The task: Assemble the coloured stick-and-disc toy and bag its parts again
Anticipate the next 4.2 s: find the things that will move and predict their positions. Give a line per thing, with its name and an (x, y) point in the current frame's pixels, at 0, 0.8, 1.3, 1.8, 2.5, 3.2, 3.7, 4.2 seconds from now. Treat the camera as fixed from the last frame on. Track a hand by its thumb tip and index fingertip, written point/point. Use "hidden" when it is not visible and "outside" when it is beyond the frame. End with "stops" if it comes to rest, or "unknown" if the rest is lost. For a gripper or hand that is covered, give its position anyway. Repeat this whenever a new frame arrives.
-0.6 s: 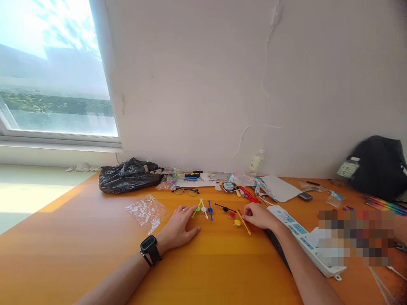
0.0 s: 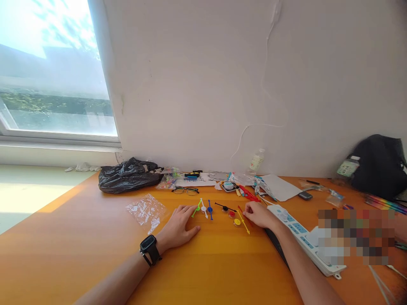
red plastic stick: (242, 210) (241, 207) hidden hidden (207, 211) (198, 215) hidden hidden
red plastic disc: (231, 213) (231, 213) (232, 213) (235, 213) (200, 218) (199, 217) (199, 219) (199, 221)
left hand: (197, 228)/(201, 211) (197, 228)/(202, 211) (197, 227)/(201, 210) (197, 226)/(203, 212) (207, 221)/(208, 216) (206, 222)/(206, 216) (208, 224)/(210, 217) (209, 225)/(211, 219)
right hand: (245, 213)/(247, 215) (245, 208)/(246, 210) (232, 217)/(232, 215) (232, 215)/(233, 215) (214, 215)/(208, 214) (209, 220)/(198, 213) (210, 222)/(203, 208) (210, 220)/(203, 211)

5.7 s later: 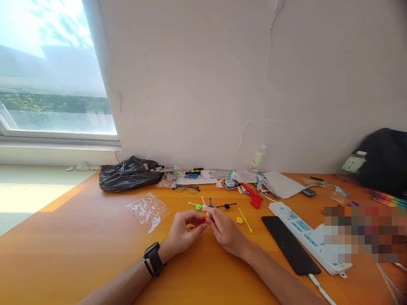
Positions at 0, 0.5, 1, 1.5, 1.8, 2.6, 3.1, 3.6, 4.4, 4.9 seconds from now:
red plastic stick: hidden (203, 228) (203, 219) (201, 212) (198, 206) (192, 214) (194, 215) (195, 216) (195, 219) hidden
red plastic disc: hidden (205, 223) (203, 214) (199, 209) (197, 206) (193, 215) hidden hidden (196, 214) (196, 214)
yellow plastic stick: (245, 220) (245, 220) (245, 220) (245, 220) (245, 220) (245, 220) (240, 216) (236, 218) (212, 229) (220, 237)
left hand: (208, 224)/(210, 221) (208, 222)/(208, 226) (203, 215)/(206, 212) (200, 210)/(200, 210) (199, 208)/(197, 205) (200, 218)/(200, 214) (195, 216)/(200, 213) (195, 221)/(200, 224) (222, 253)/(224, 244) (212, 240)/(217, 238)
right hand: (209, 220)/(202, 214) (211, 217)/(204, 210) (216, 212)/(211, 216) (237, 192)/(235, 209) (238, 207)/(242, 211) (252, 208)/(246, 207) (238, 220)/(238, 219) (239, 219)/(238, 219) (214, 225)/(217, 232) (213, 225)/(216, 230)

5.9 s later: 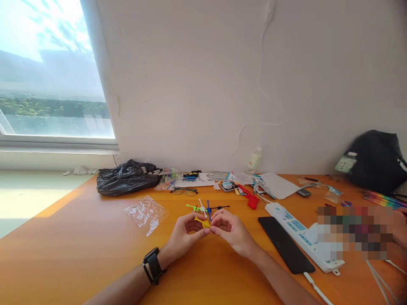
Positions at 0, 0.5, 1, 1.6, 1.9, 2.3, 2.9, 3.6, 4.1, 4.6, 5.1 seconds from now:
yellow plastic stick: (203, 222) (206, 227) (207, 227) (207, 228) hidden hidden hidden (208, 222) (208, 224) (202, 215) (214, 231)
yellow plastic disc: (205, 224) (206, 227) (208, 228) (206, 228) (206, 229) (205, 229) (205, 230) (206, 221) (205, 220) (200, 215) (208, 218)
left hand: (211, 230)/(210, 222) (211, 230)/(211, 225) (209, 231)/(209, 228) (210, 231)/(208, 227) (210, 231)/(208, 230) (210, 232)/(208, 232) (211, 231)/(208, 232) (208, 224)/(208, 220) (207, 221)/(206, 221) (204, 218)/(201, 219) (210, 232)/(211, 228)
right hand: (210, 229)/(213, 229) (212, 228)/(211, 231) (213, 228)/(212, 233) (213, 229)/(211, 234) (213, 229)/(212, 235) (213, 230)/(213, 236) (214, 229)/(213, 234) (221, 213)/(215, 206) (236, 200)/(235, 228) (229, 204)/(227, 226) (214, 225)/(208, 223)

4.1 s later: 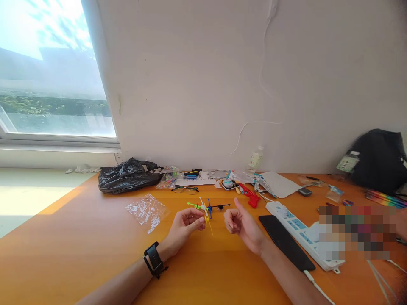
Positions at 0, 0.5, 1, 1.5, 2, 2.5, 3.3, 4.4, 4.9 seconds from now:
yellow plastic stick: (209, 222) (203, 213) (215, 229) (215, 216) (211, 233) (212, 229) (211, 228) stops
yellow plastic disc: (206, 218) (201, 213) (209, 216) (217, 219) (212, 234) (214, 231) (212, 231) stops
clear plastic bag: (147, 212) (147, 212) (147, 212) (147, 212) (157, 221) (166, 226) (156, 219) (155, 204) (154, 184)
left hand: (208, 219)/(207, 219) (205, 216)/(202, 217) (211, 230)/(212, 226) (176, 209)/(185, 198) (147, 234)/(162, 206) (161, 242)/(168, 208) (167, 219)/(170, 221) (154, 204)/(154, 201) (148, 195)/(147, 193)
right hand: (237, 198)/(236, 226) (230, 202)/(228, 225) (215, 223)/(209, 221) (213, 224)/(211, 220) (214, 236)/(210, 228) (217, 232)/(208, 221) (216, 232)/(208, 225) stops

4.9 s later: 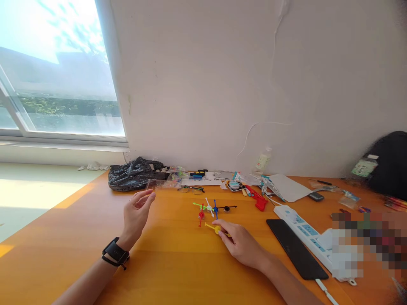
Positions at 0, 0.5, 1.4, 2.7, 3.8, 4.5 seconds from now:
yellow plastic stick: (215, 229) (215, 229) (213, 221) (231, 150) (212, 161) (211, 164)
yellow plastic disc: (218, 230) (218, 230) (216, 221) hidden (210, 161) (207, 168)
clear plastic bag: (162, 184) (176, 207) (166, 224) (193, 196) (196, 208) (197, 197)
left hand: (155, 194)/(154, 192) (167, 207)/(163, 201) (157, 206)/(158, 205) (194, 187)/(184, 187) (212, 196)/(209, 199) (211, 188)/(209, 189)
right hand: (220, 232)/(212, 225) (220, 232)/(212, 229) (225, 226)/(213, 215) (230, 150)/(228, 149) (209, 154)/(212, 159) (207, 159)/(211, 165)

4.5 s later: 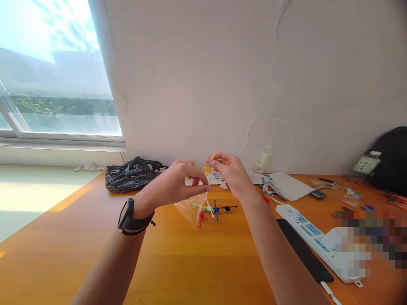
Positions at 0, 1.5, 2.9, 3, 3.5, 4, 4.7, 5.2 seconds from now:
yellow plastic disc: (207, 169) (192, 201) (187, 204) stops
white stick-and-disc toy: (209, 208) (209, 195) (209, 182) (205, 188) (197, 200) stops
clear plastic bag: (193, 207) (193, 195) (195, 194) (196, 194) (195, 195) (193, 196) stops
left hand: (211, 189)/(208, 190) (188, 181)/(194, 184) (190, 190)/(193, 195) (190, 190)/(193, 195) (191, 191)/(192, 195) (190, 190)/(192, 194) stops
right hand: (206, 159)/(210, 165) (209, 183)/(209, 184) (217, 169)/(213, 171) (218, 168)/(214, 171) (222, 199)/(221, 198) (254, 209)/(257, 214) (290, 245)/(297, 238) (299, 257)/(299, 243)

